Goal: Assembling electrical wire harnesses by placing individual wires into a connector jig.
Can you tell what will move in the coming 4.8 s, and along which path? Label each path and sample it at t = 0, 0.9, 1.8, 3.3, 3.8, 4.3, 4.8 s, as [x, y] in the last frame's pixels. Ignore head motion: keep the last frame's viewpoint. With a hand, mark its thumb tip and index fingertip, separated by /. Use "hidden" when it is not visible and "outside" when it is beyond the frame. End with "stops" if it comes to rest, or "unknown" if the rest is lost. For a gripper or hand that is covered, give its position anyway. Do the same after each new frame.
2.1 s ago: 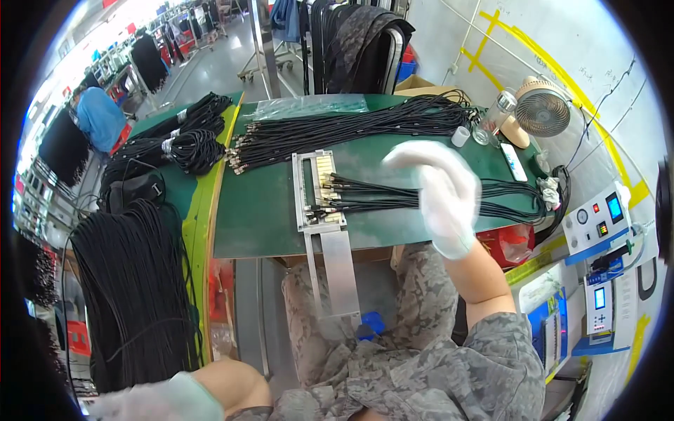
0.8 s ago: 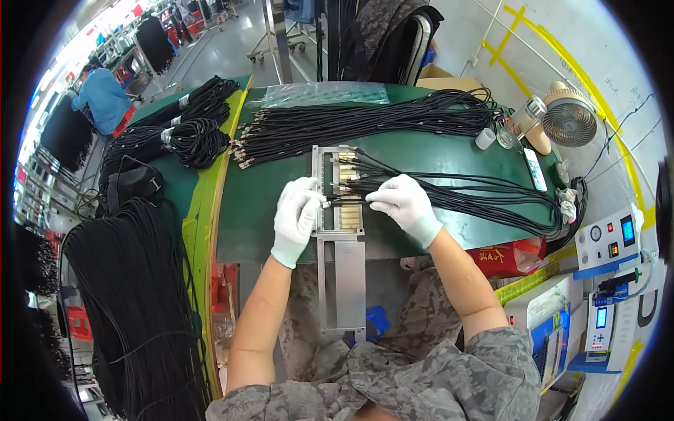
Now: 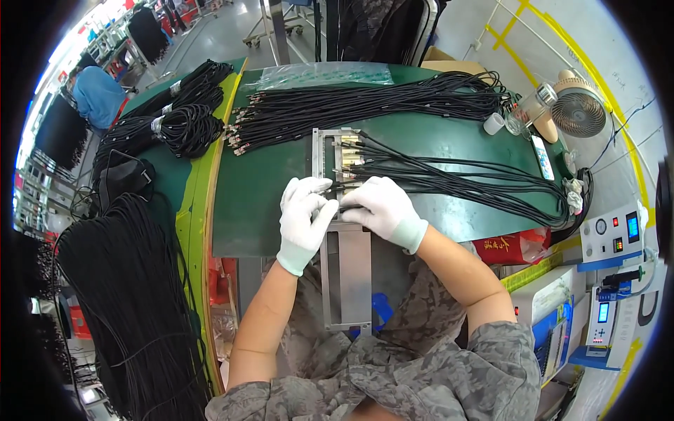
black cable with metal connector: [360, 186] [354, 186] [365, 206] [348, 214] [359, 199] [364, 198] [361, 212]
left hand: [334, 204]/[327, 210] [314, 205]/[313, 213] [302, 203]/[308, 197] [324, 212]/[319, 213] [319, 202]/[315, 203] [308, 200]/[310, 191] [314, 202]/[313, 204]
right hand: [345, 215]/[349, 208] [339, 222]/[349, 213] [379, 207]/[377, 203] [336, 224]/[339, 215] [365, 202]/[359, 196] [373, 198]/[372, 194] [365, 202]/[369, 199]

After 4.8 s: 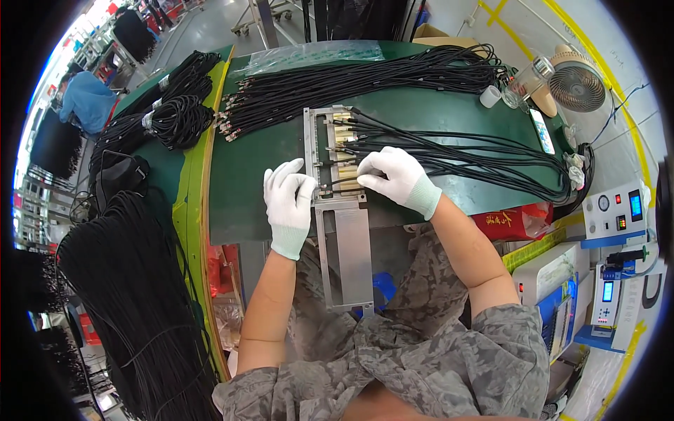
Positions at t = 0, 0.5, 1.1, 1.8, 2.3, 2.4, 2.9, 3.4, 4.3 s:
black cable with metal connector: hidden hidden hidden hidden hidden hidden hidden [370, 151] [361, 165]
left hand: [309, 181]/[309, 184] [304, 178]/[306, 172] [348, 202]/[344, 181] [310, 178]/[313, 174] [311, 178]/[313, 175] [307, 174]/[311, 170] [306, 175]/[310, 169] [349, 201]/[349, 188] [314, 174]/[311, 176]
right hand: [362, 179]/[366, 176] [362, 172]/[371, 173] [359, 176]/[365, 170] [378, 182]/[372, 176] [374, 186]/[371, 181] [376, 183]/[376, 178] [376, 184]/[377, 182] [374, 164]/[377, 154] [368, 170]/[367, 165]

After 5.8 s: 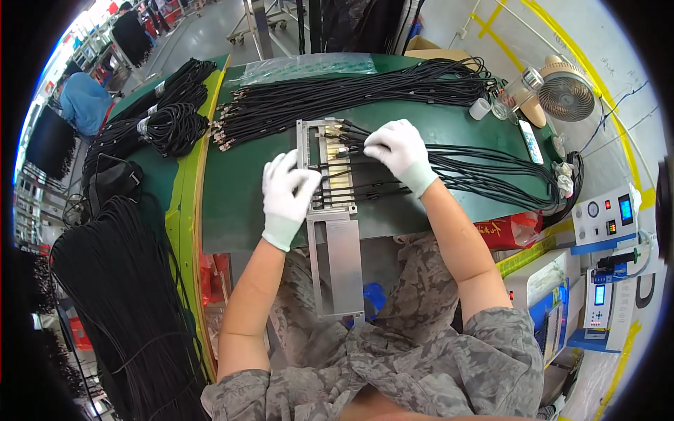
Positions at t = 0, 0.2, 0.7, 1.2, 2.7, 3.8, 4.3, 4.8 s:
black cable with metal connector: [366, 149] [358, 169] [352, 179] [346, 188] [356, 173] [352, 182] stops
black cable with metal connector: hidden hidden hidden hidden hidden [360, 159] [349, 186] [351, 174]
left hand: [316, 179]/[314, 177] [302, 172]/[298, 169] [320, 186]/[318, 188] [313, 188]/[315, 198] [299, 171]/[296, 171] [332, 190]/[331, 178] [326, 188]/[319, 188] [313, 179]/[306, 181]
right hand: [367, 151]/[372, 146] [361, 172]/[363, 166] [334, 195]/[335, 178] [326, 201]/[322, 184] [362, 174]/[363, 174] [361, 162]/[364, 159] [330, 198]/[334, 185] [343, 181]/[349, 172]

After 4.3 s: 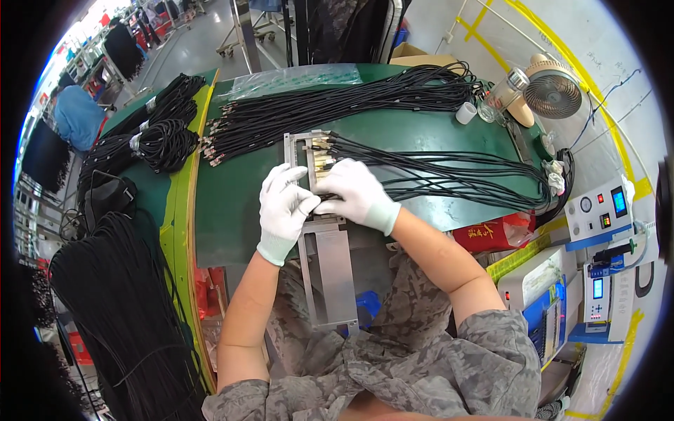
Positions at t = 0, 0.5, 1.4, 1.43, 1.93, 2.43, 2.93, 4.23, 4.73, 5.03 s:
black cable with metal connector: [337, 196] [339, 184] [340, 177] [340, 177] [339, 180] stops
black cable with metal connector: hidden hidden hidden hidden hidden [349, 154] [334, 181] [341, 169] stops
left hand: [315, 199]/[308, 199] [302, 191]/[295, 192] [283, 180]/[287, 175] [283, 180]/[287, 175] [320, 197]/[318, 177] [324, 196]/[323, 187] [309, 185]/[303, 186] [287, 176]/[289, 171] [286, 176]/[290, 171] [306, 183]/[305, 170]
right hand: [319, 209]/[322, 196] [332, 191]/[337, 182] [344, 176]/[348, 174] [345, 176]/[349, 174] [344, 183]/[345, 179] [352, 157]/[355, 153] [317, 194]/[320, 182] [351, 169]/[351, 165] [348, 170]/[346, 165] [346, 174]/[343, 170]

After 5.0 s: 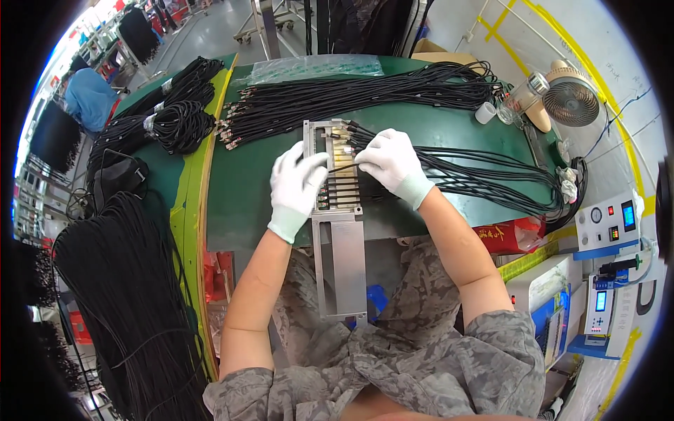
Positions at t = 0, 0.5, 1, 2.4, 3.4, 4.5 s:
bunch of looped black cables: [458, 168] [462, 169] [465, 167] [456, 154] stops
black cable with metal connector: [356, 164] [363, 196] stops
left hand: [322, 173]/[322, 159] [338, 183]/[339, 171] [337, 182]/[338, 172] [329, 183]/[327, 184] [326, 184]/[330, 175] [320, 172]/[316, 177]
right hand: [363, 167]/[361, 162] [368, 150]/[372, 141] [368, 149]/[371, 142] [360, 185]/[362, 178] [366, 191]/[370, 189] [367, 179]/[369, 176]

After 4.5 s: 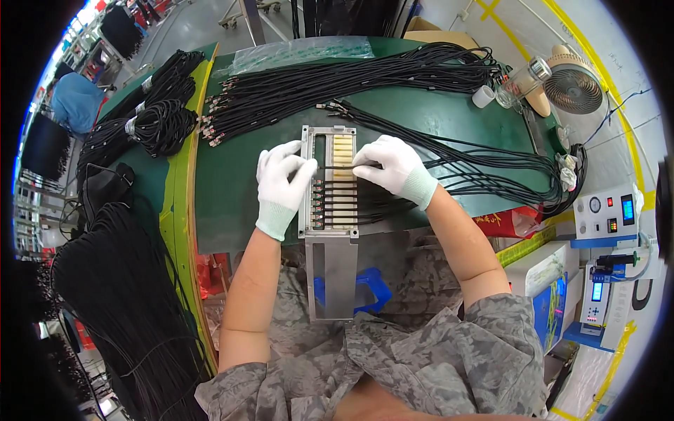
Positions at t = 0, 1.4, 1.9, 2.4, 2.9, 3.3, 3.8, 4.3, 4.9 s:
black cable with metal connector: hidden [381, 122] [348, 169] [354, 160] [365, 160] [358, 163] [357, 169] stops
left hand: [309, 164]/[305, 169] [343, 183]/[344, 170] [332, 171]/[325, 169] [300, 155]/[293, 162] [294, 153]/[299, 152] [331, 176]/[331, 161] [342, 177]/[342, 167] [294, 152]/[297, 143] [299, 157]/[305, 150]
right hand: [359, 169]/[362, 165] [382, 123]/[385, 119] [345, 179]/[345, 163] [360, 166]/[360, 159] [374, 159]/[376, 160] [368, 162]/[370, 161] [368, 176]/[368, 171] [371, 169]/[366, 165] [365, 170]/[357, 168]

